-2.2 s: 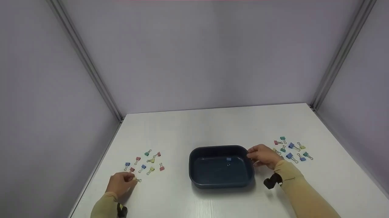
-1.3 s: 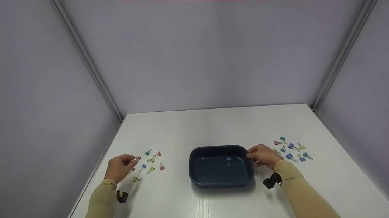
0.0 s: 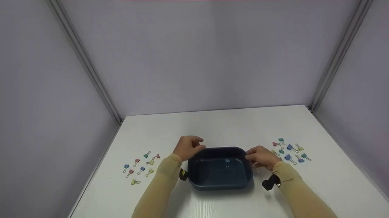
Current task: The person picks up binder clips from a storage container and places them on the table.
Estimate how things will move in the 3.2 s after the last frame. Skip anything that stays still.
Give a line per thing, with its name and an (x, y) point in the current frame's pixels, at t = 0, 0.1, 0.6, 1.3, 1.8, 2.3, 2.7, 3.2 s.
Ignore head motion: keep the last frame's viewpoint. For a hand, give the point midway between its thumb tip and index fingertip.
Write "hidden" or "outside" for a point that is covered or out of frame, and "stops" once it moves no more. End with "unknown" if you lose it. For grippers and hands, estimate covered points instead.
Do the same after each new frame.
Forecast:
blue binder clip: (227, 161) (227, 161) (227, 161) (227, 161) (227, 161) (230, 161) (231, 157) (202, 142)
left hand: (203, 144) (207, 144) (219, 149) (226, 159) (228, 165) (228, 164) (229, 158) (205, 143)

